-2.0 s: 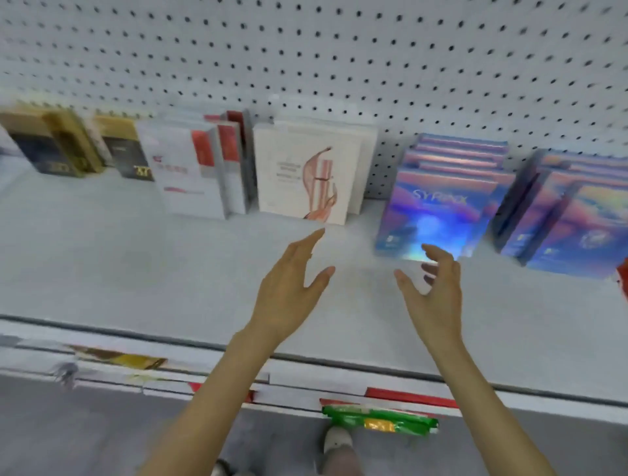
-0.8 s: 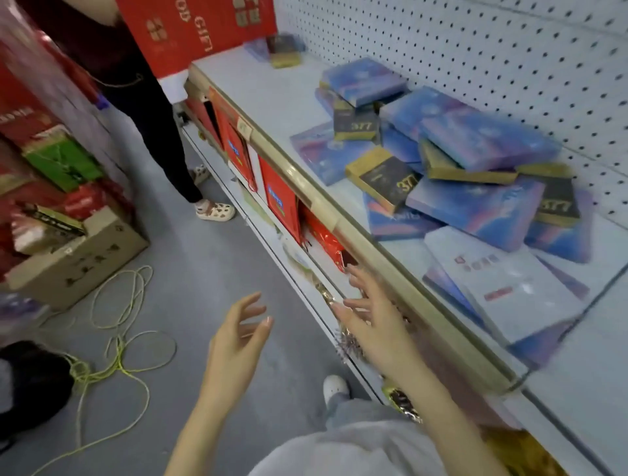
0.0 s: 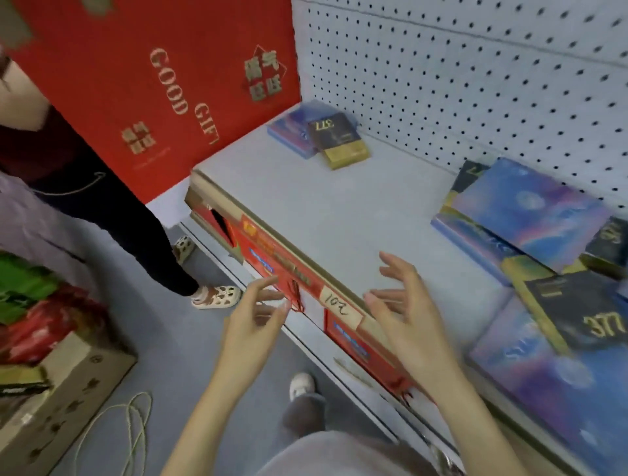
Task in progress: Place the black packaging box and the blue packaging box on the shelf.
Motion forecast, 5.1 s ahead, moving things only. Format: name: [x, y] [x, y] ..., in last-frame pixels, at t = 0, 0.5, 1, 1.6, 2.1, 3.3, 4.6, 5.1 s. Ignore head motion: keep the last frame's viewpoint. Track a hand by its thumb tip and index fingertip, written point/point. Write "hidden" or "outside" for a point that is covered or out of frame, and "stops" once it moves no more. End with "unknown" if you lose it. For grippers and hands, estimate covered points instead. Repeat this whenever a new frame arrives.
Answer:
black and gold 377 box: [338, 140] [338, 140] [337, 137] [362, 143] [359, 162] hidden hidden hidden
blue holographic SYRINX box: [297, 129] [297, 129] [302, 121] [303, 114] [288, 125] hidden hidden hidden
left hand: [290, 301]/[283, 279] [274, 191]/[275, 175] [286, 125]/[272, 119] [290, 126]/[278, 110] [278, 100]/[277, 86] unknown
right hand: [368, 296]/[377, 254] [337, 200]/[343, 186] [332, 154]/[377, 150] [374, 161]/[385, 161] [410, 165]/[391, 154] unknown

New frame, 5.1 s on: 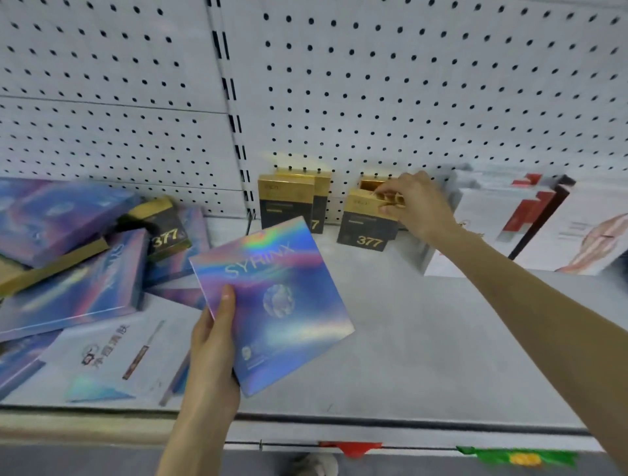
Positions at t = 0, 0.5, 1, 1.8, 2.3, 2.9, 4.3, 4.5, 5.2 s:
blue holographic SYRINX box: [275, 304] [283, 278] [424, 294] outside outside outside hidden hidden hidden
left hand: [227, 287]/[246, 280] [245, 258]/[257, 251] [400, 262]/[413, 265] outside outside outside outside outside outside
right hand: [382, 207]/[378, 189] [384, 202]/[395, 183] [470, 299]/[463, 298] outside outside outside outside outside outside

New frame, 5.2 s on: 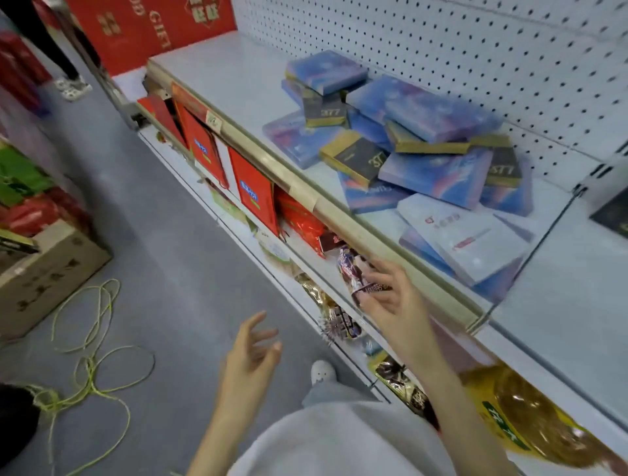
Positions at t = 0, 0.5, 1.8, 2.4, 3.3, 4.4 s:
blue holographic SYRINX box: [442, 116] [442, 116] [401, 112] [371, 127] [314, 107] [524, 226]
black and gold 377 box: [422, 143] [422, 143] [422, 143] [422, 143] [414, 144] outside
left hand: [282, 345]/[271, 317] [318, 169]/[313, 148] [369, 68]/[371, 61] [351, 103]/[358, 98] [296, 87]/[304, 102] [505, 226]/[503, 210]
right hand: [359, 295]/[367, 258] [429, 161]/[444, 146] [422, 93]/[447, 56] [403, 96]/[429, 83] [396, 126]/[454, 124] outside

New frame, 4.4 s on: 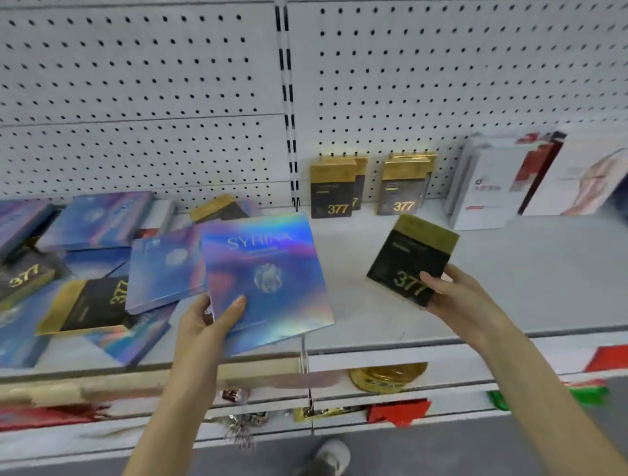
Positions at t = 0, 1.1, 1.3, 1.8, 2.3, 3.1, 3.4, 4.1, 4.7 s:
blue holographic SYRINX box: [267, 282] [264, 210] [294, 211] [559, 264] outside outside outside outside hidden
black and gold 377 box: [412, 259] [347, 193] [346, 191] [346, 191] hidden hidden hidden hidden hidden
left hand: [250, 301]/[242, 286] [245, 234]/[243, 224] [274, 234]/[271, 224] [492, 278]/[490, 274] outside outside outside outside outside
right hand: [419, 276]/[417, 261] [360, 203]/[368, 201] [364, 219]/[356, 226] [588, 311]/[583, 300] outside outside outside outside outside

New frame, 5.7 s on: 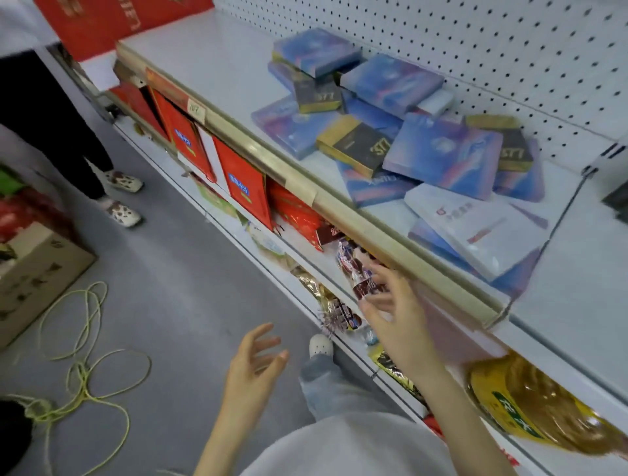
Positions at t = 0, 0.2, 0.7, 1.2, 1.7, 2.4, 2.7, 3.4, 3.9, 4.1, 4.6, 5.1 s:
black and gold 377 box: [355, 145] [355, 145] [353, 149] [351, 144] [338, 121] [280, 91] [271, 94] [368, 131] [522, 353] [558, 341] outside outside
blue holographic SYRINX box: [391, 83] [391, 83] [391, 83] [391, 83] [391, 83] [393, 79] [382, 69] [456, 188] outside outside outside outside
left hand: [285, 353]/[276, 326] [256, 242]/[250, 219] [280, 116]/[279, 109] [276, 117]/[280, 111] [283, 81]/[294, 90] [261, 84]/[268, 86] [255, 86]/[260, 86] [351, 119]/[357, 119] [498, 329]/[508, 342] [540, 319]/[558, 320] outside outside
right hand: [359, 301]/[364, 261] [346, 194]/[349, 164] [336, 142]/[367, 114] [323, 139]/[355, 117] [344, 90]/[348, 96] [388, 93]/[421, 107] [390, 89]/[394, 89] [574, 193]/[543, 194] outside outside outside outside

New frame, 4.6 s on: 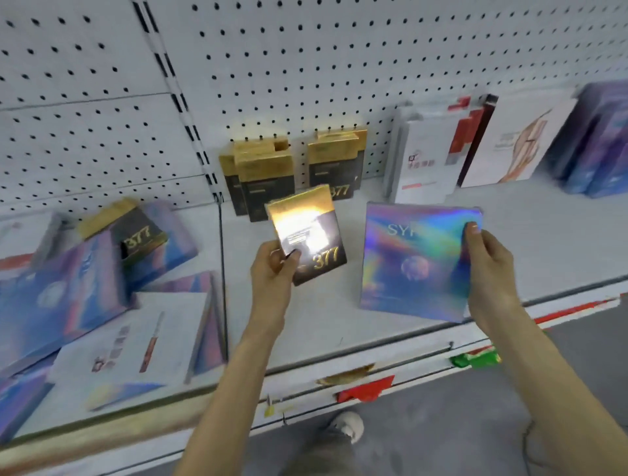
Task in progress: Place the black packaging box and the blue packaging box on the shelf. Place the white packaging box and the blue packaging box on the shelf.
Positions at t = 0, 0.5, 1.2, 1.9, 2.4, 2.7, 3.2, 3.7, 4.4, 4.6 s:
black and gold 377 box: [306, 234] [342, 181] [342, 173] [335, 173] stops
blue holographic SYRINX box: [420, 261] [433, 213] [439, 214] [585, 209] outside outside outside outside outside hidden
left hand: [300, 252]/[292, 245] [333, 194]/[319, 184] [329, 186]/[320, 193] [528, 228]/[509, 231] outside outside outside outside outside outside
right hand: [469, 221]/[457, 245] [478, 180]/[460, 201] [478, 186]/[457, 204] [576, 229]/[570, 217] outside outside outside outside outside outside

